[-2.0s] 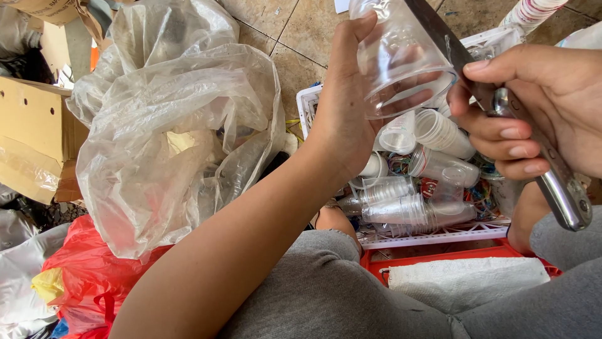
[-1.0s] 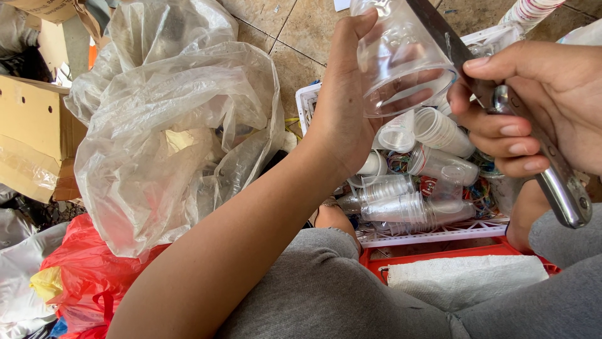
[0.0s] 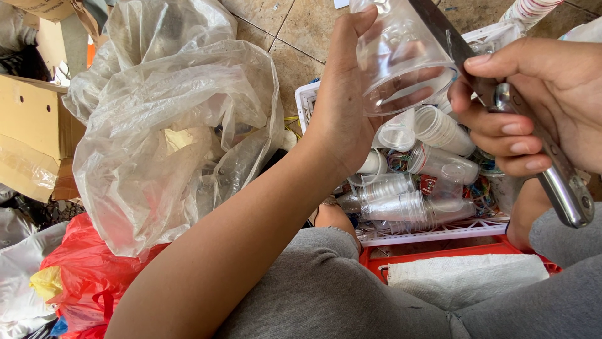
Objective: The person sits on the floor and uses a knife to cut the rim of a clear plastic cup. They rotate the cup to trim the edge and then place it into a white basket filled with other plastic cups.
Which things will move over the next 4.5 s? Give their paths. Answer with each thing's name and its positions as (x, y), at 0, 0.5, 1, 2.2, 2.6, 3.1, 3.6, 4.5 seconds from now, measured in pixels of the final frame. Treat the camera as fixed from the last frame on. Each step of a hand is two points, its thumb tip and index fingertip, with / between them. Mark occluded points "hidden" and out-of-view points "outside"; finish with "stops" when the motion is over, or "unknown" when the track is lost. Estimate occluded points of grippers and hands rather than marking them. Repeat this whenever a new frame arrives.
clear plastic cup: (401, 51) (400, 50) (400, 50) (398, 50) (399, 40) (402, 31) outside outside
metal knife with dark handle: (499, 94) (499, 95) (499, 94) (498, 94) (493, 93) (497, 84) outside outside
left hand: (361, 24)/(392, 14) (358, 24)/(392, 14) (359, 22)/(394, 16) (356, 22)/(389, 13) (362, 13)/(391, 12) (366, 2)/(397, 7) outside outside
right hand: (480, 64)/(460, 111) (479, 65)/(462, 111) (479, 64)/(461, 111) (477, 61)/(459, 109) (478, 63)/(457, 108) (477, 51)/(468, 101) outside outside/(537, 0)

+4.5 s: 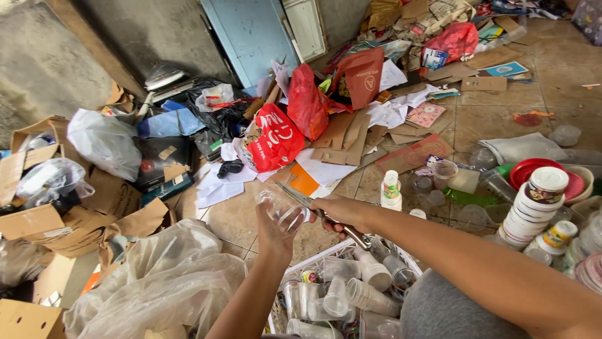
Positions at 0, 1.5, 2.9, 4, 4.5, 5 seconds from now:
clear plastic cup: (283, 212) (280, 241) (255, 236) (252, 237) (244, 236) (241, 236)
metal knife with dark handle: (323, 214) (336, 252) (339, 264) (343, 259) stops
left hand: (265, 198)/(272, 203) (263, 237)/(288, 239) (232, 235)/(251, 220) (233, 234)/(251, 221) (220, 234)/(241, 217) (217, 235)/(237, 218)
right hand: (311, 209)/(313, 223) (325, 241)/(325, 265) (330, 254)/(329, 277) (339, 258)/(334, 274) stops

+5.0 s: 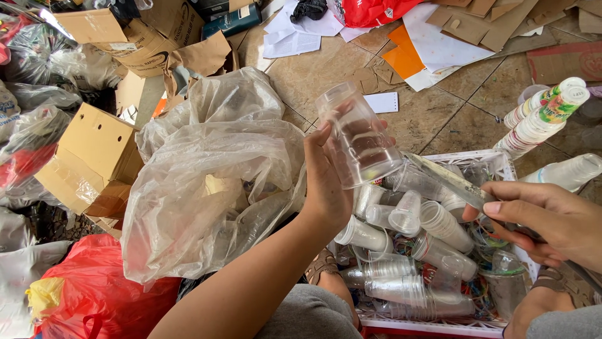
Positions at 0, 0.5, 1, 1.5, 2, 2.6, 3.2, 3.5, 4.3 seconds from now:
clear plastic cup: (357, 137) (357, 136) (360, 138) (358, 135) (361, 136) (396, 152) (434, 147) (442, 138) (448, 135)
metal knife with dark handle: (495, 209) (495, 207) (495, 207) (495, 211) (496, 209) (500, 211) (516, 194) (530, 189) (535, 186)
left hand: (324, 127)/(353, 101) (330, 129)/(356, 100) (332, 130)/(355, 103) (326, 124)/(353, 102) (331, 126)/(355, 106) (367, 141)/(384, 122) (406, 140)/(417, 120) (417, 130)/(431, 113) (423, 124)/(435, 109)
right hand: (492, 207)/(466, 218) (491, 204)/(463, 215) (494, 207)/(466, 217) (491, 210)/(466, 218) (493, 208)/(466, 223) (492, 195)/(463, 219) (503, 175)/(475, 200) (518, 166)/(489, 192) (524, 164)/(493, 191)

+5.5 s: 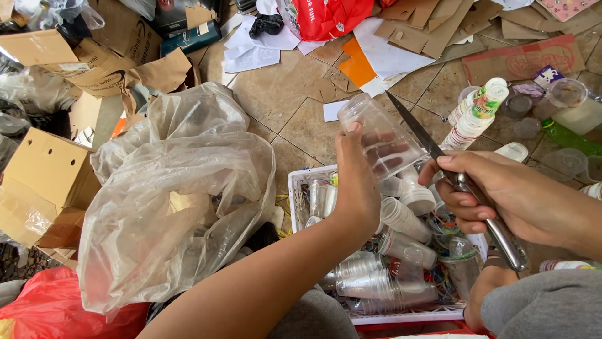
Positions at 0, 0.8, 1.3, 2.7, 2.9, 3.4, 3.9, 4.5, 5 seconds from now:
left hand: (355, 130)/(368, 126) (354, 128)/(366, 131) (355, 130)/(367, 133) (355, 127)/(341, 117) (355, 119)/(345, 118) (359, 126)/(344, 118) (361, 125)/(344, 118) (362, 124)/(341, 117) (376, 124)/(350, 119)

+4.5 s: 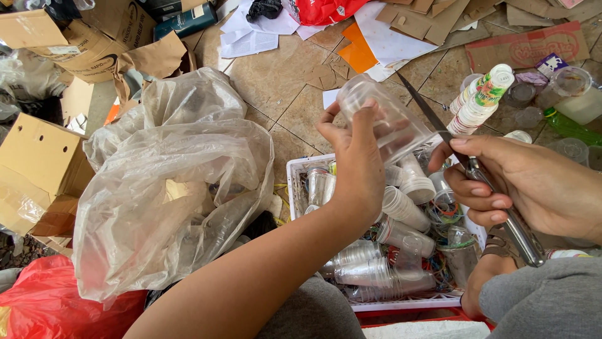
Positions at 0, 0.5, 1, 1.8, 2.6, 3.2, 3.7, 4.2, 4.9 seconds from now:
clear plastic cup: (384, 119) (393, 122) (379, 116) (383, 110) (392, 115) (383, 112) (372, 108) (372, 107) (382, 112)
left hand: (371, 108)/(348, 102) (386, 108)/(356, 104) (363, 112)/(337, 93) (369, 106)/(349, 97) (384, 108)/(349, 94) (377, 101)/(342, 93) (366, 97)/(332, 94) (374, 95)/(332, 91) (373, 101)/(354, 99)

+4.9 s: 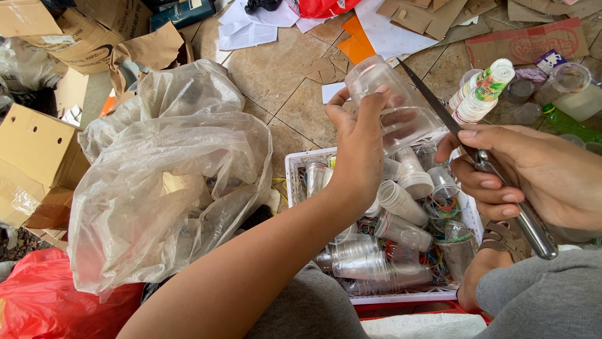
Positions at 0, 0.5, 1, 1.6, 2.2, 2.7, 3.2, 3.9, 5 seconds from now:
clear plastic cup: (389, 104) (384, 102) (384, 103) (387, 108) (402, 119) (411, 124) (408, 127) (399, 120) (402, 118)
metal knife with dark handle: (477, 154) (476, 154) (474, 158) (475, 153) (495, 138) stops
left hand: (381, 92)/(360, 91) (366, 86)/(356, 87) (365, 89)/(358, 87) (374, 94)/(362, 92) (390, 103)/(380, 103) (400, 106)/(387, 104) (396, 109)/(384, 106) (385, 101)/(376, 104) (385, 95)/(381, 104)
right hand: (465, 132)/(440, 163) (463, 135)/(440, 166) (462, 137)/(439, 166) (464, 132)/(438, 162) (464, 170)/(459, 148) (458, 164)/(454, 155) (462, 156)/(456, 153) (462, 156)/(452, 154) (465, 165)/(453, 147)

